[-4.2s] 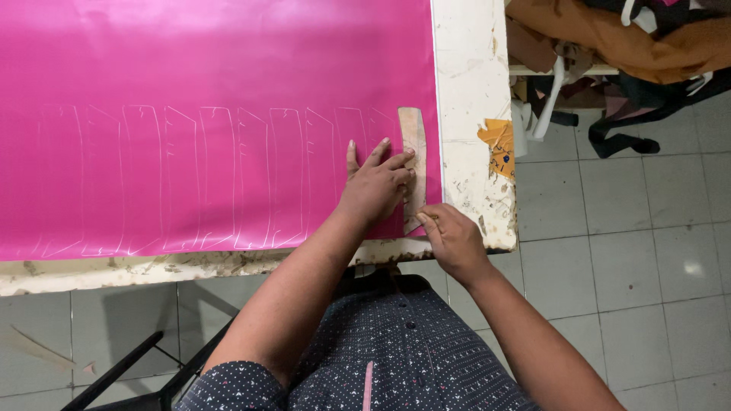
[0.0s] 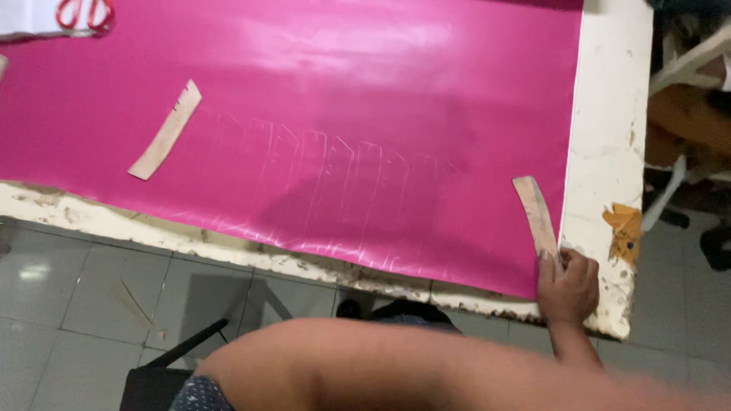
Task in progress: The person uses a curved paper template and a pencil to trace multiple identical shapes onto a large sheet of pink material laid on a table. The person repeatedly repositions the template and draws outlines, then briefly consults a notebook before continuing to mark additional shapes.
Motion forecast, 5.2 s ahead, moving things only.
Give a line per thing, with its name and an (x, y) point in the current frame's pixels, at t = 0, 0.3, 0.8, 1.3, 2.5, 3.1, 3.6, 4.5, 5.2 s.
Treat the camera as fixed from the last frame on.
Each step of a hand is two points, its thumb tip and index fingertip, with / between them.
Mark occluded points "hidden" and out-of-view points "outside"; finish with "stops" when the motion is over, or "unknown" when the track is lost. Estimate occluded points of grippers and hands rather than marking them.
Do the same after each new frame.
thin pencil: hidden hidden hidden hidden (469, 280) (463, 281) (459, 283) (505, 183) (505, 180)
left hand: outside (419, 225)/(408, 202) (348, 244)/(336, 213) (340, 241)/(316, 205) (352, 255)/(324, 208) stops
right hand: (545, 256)/(566, 253) (544, 256)/(566, 253) (548, 260)/(568, 258) (546, 256)/(566, 253) (491, 260)/(459, 274) (441, 281)/(445, 281) (437, 282)/(441, 282) (489, 180)/(493, 180) (488, 177)/(491, 179)

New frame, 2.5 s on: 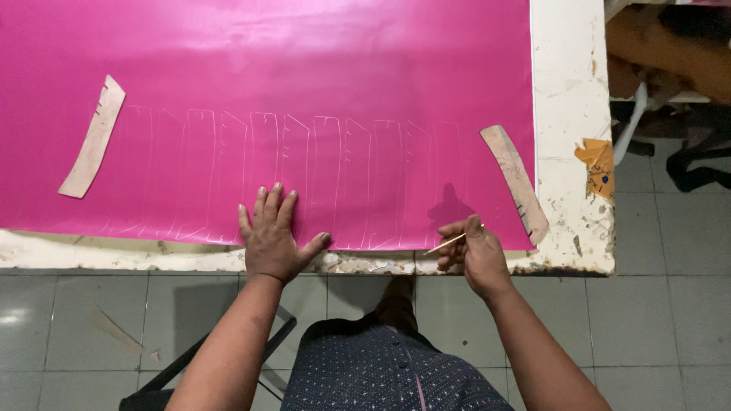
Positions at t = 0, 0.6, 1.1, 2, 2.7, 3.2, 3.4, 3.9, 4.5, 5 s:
curved paper template: (516, 185) (516, 185) (516, 185) (516, 185) (516, 185) (516, 185) (516, 185) (516, 185) (512, 181) (468, 190)
thin pencil: (453, 240) (447, 242) (443, 245) (474, 134) (474, 131) (513, 233) (514, 250) (506, 249) hidden hidden
right hand: (472, 215)/(442, 235) (425, 246)/(429, 245) (422, 247)/(425, 247) (458, 133)/(462, 132) (456, 130)/(460, 132) (495, 229)/(499, 227) (490, 248)/(496, 246) (485, 248)/(488, 246) (522, 209)/(522, 199) (512, 170)/(510, 156)

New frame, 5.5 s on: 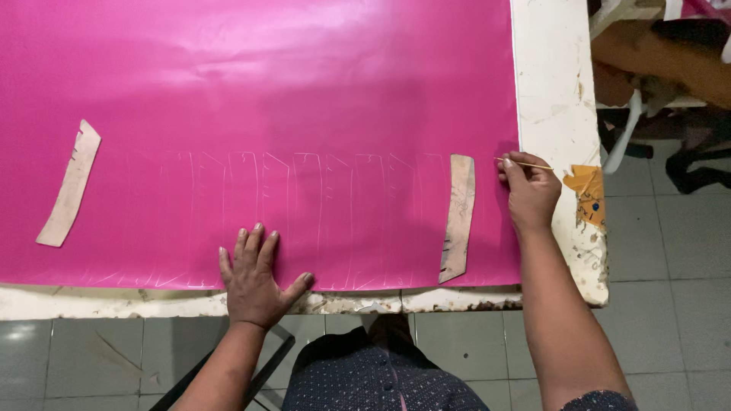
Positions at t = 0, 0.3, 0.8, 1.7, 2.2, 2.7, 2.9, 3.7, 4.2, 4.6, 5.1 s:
curved paper template: (460, 218) (460, 218) (460, 218) (476, 210) (525, 222) (404, 194) (361, 168) (345, 148) (362, 172) (286, 169) (168, 217)
thin pencil: (524, 163) (525, 165) (532, 178) hidden hidden hidden hidden hidden hidden hidden (79, 180)
large pink sheet: (257, 143) (257, 143) (257, 143) (257, 143) (257, 143) (257, 143) (257, 143) (216, 111) (253, 147) (270, 145) (305, 157)
left hand: (312, 277)/(273, 233) (312, 277)/(273, 233) (310, 275)/(272, 232) (311, 267)/(273, 226) (312, 265)/(273, 224) (309, 258)/(274, 215) (305, 262)/(283, 218) (15, 200)/outside (55, 246)/(17, 227) (57, 258)/(36, 233) outside
right hand: (508, 162)/(510, 156) (507, 160)/(508, 156) (513, 181)/(506, 172) (484, 264)/(492, 262) (497, 267)/(500, 264) (399, 240)/(408, 220) (348, 215)/(356, 194) (296, 160)/(317, 156) (298, 185)/(316, 182) (221, 191)/(234, 184) (62, 185)/(87, 180)

